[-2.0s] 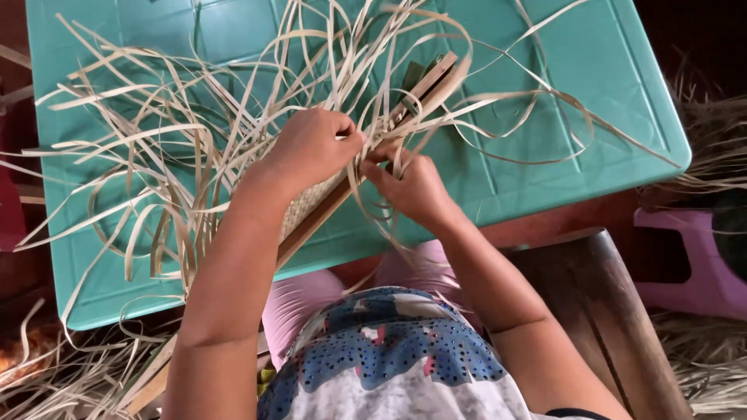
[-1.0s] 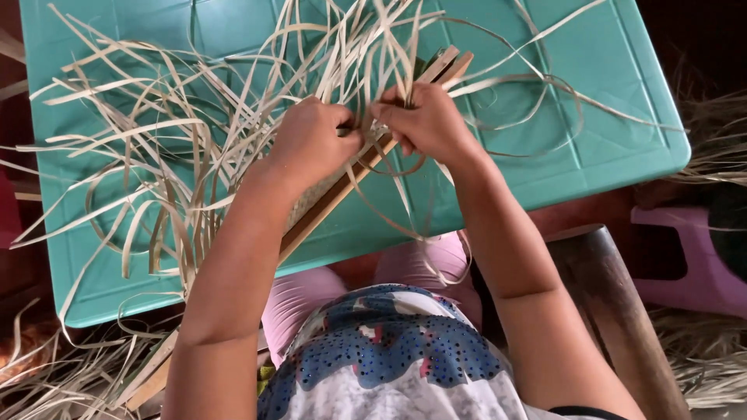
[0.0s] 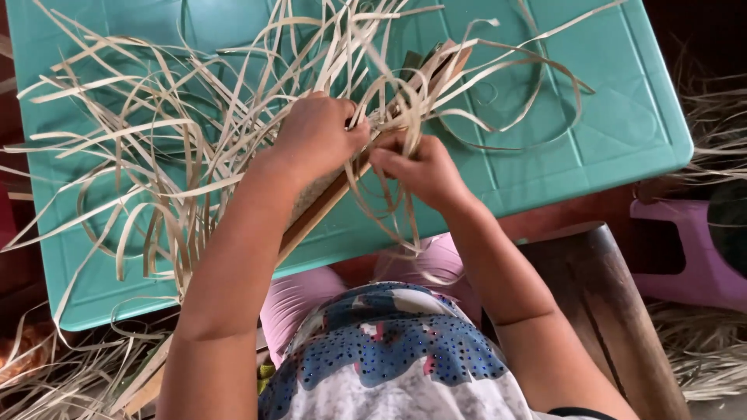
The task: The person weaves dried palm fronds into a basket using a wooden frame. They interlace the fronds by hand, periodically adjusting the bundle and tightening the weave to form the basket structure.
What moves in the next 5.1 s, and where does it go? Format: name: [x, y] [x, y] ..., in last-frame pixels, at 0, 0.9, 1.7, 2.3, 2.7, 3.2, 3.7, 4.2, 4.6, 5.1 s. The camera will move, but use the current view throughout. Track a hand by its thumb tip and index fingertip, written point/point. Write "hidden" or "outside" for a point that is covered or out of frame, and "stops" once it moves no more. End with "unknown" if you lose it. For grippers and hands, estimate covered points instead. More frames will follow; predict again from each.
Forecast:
left hand: [365, 126]/[342, 133] [361, 125]/[343, 133] [375, 80]/[365, 86] [325, 5]/[326, 2] outside [399, 167]/[380, 167] [375, 154]/[382, 151] [378, 139]/[374, 136] [288, 77]/[290, 48] [332, 122]/[336, 124]
right hand: [372, 153]/[371, 151] [388, 125]/[394, 140] [369, 120]/[362, 116] [471, 147]/[474, 146] [493, 215]/[490, 121] [447, 218]/[412, 188] [389, 94]/[403, 108] [360, 99]/[390, 91] [273, 64]/[292, 50] [362, 96]/[356, 99]

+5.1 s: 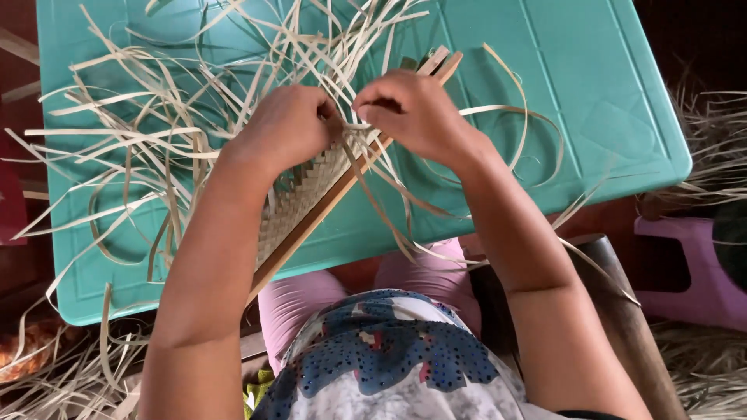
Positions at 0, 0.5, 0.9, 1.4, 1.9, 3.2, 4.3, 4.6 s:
left hand: [333, 133]/[338, 134] [341, 128]/[332, 134] [349, 124]/[343, 134] [346, 126]/[342, 139] [351, 130]/[344, 142] [347, 131]/[349, 142] [356, 130]/[355, 136] [353, 139]/[349, 148]
right hand: [362, 109]/[356, 111] [342, 111]/[352, 114] [362, 136]/[360, 138] [377, 162]/[360, 153] [362, 156]/[359, 158] [364, 118]/[369, 118] [362, 152]/[360, 139] [360, 117]/[362, 107]

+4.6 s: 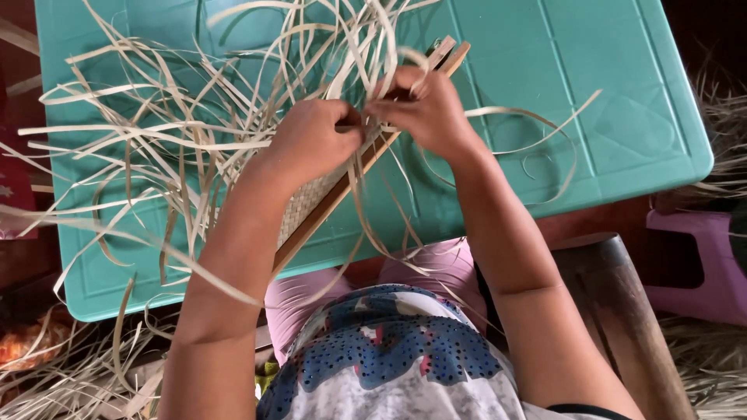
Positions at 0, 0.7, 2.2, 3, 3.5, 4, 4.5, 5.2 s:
woven palm frond panel in wooden frame: [303, 196] [307, 194] [298, 193] [295, 197] [301, 202] [286, 208] [296, 201] [296, 201]
left hand: [360, 133]/[355, 142] [356, 120]/[335, 138] [364, 117]/[344, 136] [364, 115]/[338, 131] [364, 119]/[351, 134] [371, 120]/[343, 133] [369, 118]/[332, 120] [367, 132]/[353, 142]
right hand: [367, 110]/[369, 100] [423, 127]/[427, 120] [362, 151]/[385, 144] [385, 158]/[385, 151] [392, 90]/[413, 78] [396, 121]/[392, 116] unknown

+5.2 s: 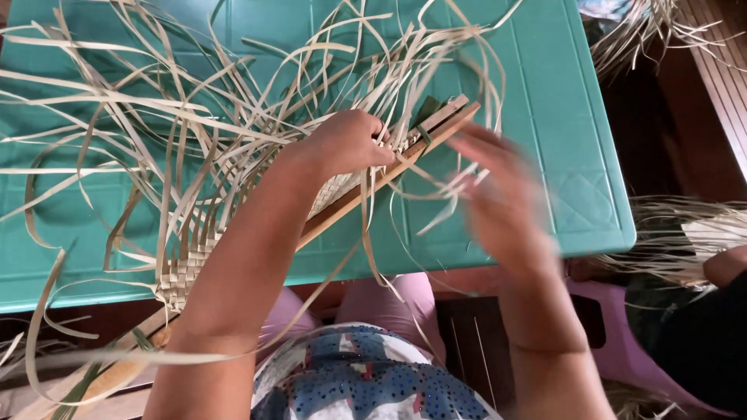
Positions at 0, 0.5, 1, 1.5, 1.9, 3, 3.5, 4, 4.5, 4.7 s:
left hand: [385, 157]/[367, 164] [390, 161]/[382, 165] [390, 157]/[369, 162] [387, 158]/[368, 162] [384, 154]/[362, 162] [393, 158]/[373, 162] [383, 159]/[369, 161] [384, 156]/[381, 158] [384, 157]/[368, 168] [380, 156]/[366, 168]
right hand: [478, 211]/[473, 182] [412, 155]/[408, 148] [403, 148]/[409, 148] [405, 147]/[403, 143] [410, 155]/[408, 139] [416, 141]/[414, 131] [436, 120]/[436, 106] [490, 76]/[484, 51] [616, 93]/[577, 72] [537, 208]/[474, 184]

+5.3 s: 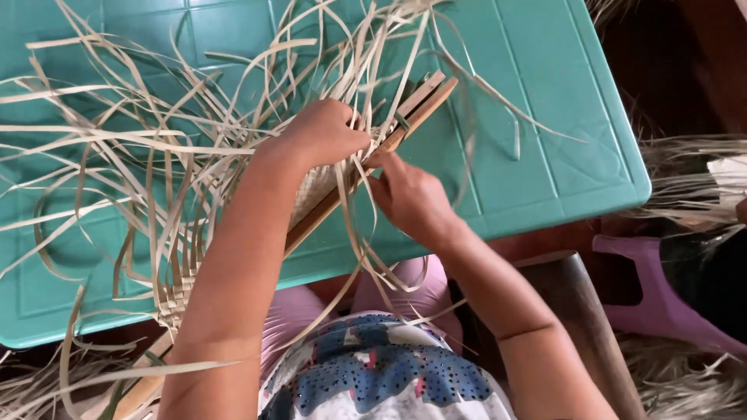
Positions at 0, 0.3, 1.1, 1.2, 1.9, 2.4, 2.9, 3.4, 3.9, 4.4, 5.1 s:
woven palm frond panel in wooden frame: [289, 212] [291, 208] [290, 207] [290, 208] [279, 216] [274, 218] [275, 214] [275, 216] [274, 223] [278, 210] [279, 203]
left hand: [356, 141]/[334, 152] [360, 142]/[333, 155] [367, 151]/[355, 151] [370, 154]/[355, 154] [323, 336]/[307, 323] [320, 267]/[326, 249] [377, 272]/[360, 272] [217, 297]/[247, 265] [382, 198]/[389, 166] [331, 192]/[350, 198] [394, 135]/[387, 128]
right hand: [368, 184]/[370, 163] [383, 261]/[369, 225] [376, 147]/[381, 127] [378, 145]/[383, 130] [375, 136]/[383, 133] [372, 129]/[386, 130] [373, 128]/[386, 131] [372, 130]/[378, 129] [377, 146]/[389, 126] [384, 168]/[395, 139] [384, 146]/[400, 141]

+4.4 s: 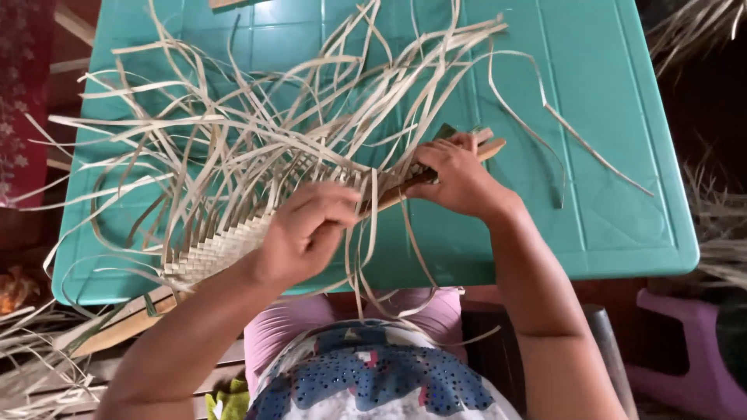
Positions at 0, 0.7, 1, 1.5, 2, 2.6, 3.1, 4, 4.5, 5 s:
left hand: [338, 216]/[354, 225] [411, 166]/[406, 158] [393, 170]/[392, 164] [389, 171]/[393, 169] [386, 171]/[385, 169] [390, 171]/[381, 172] [391, 169]/[385, 176] [328, 130]/[328, 127] [130, 65]/[256, 58] [385, 176]/[364, 176]
right hand: [400, 195]/[416, 167] [404, 173]/[419, 171] [398, 178]/[406, 171] [394, 181]/[400, 165] [402, 178]/[408, 175] [404, 173]/[407, 173] [401, 175]/[407, 169] [406, 171]/[408, 173] [404, 171]/[406, 173] [403, 178]/[409, 174]

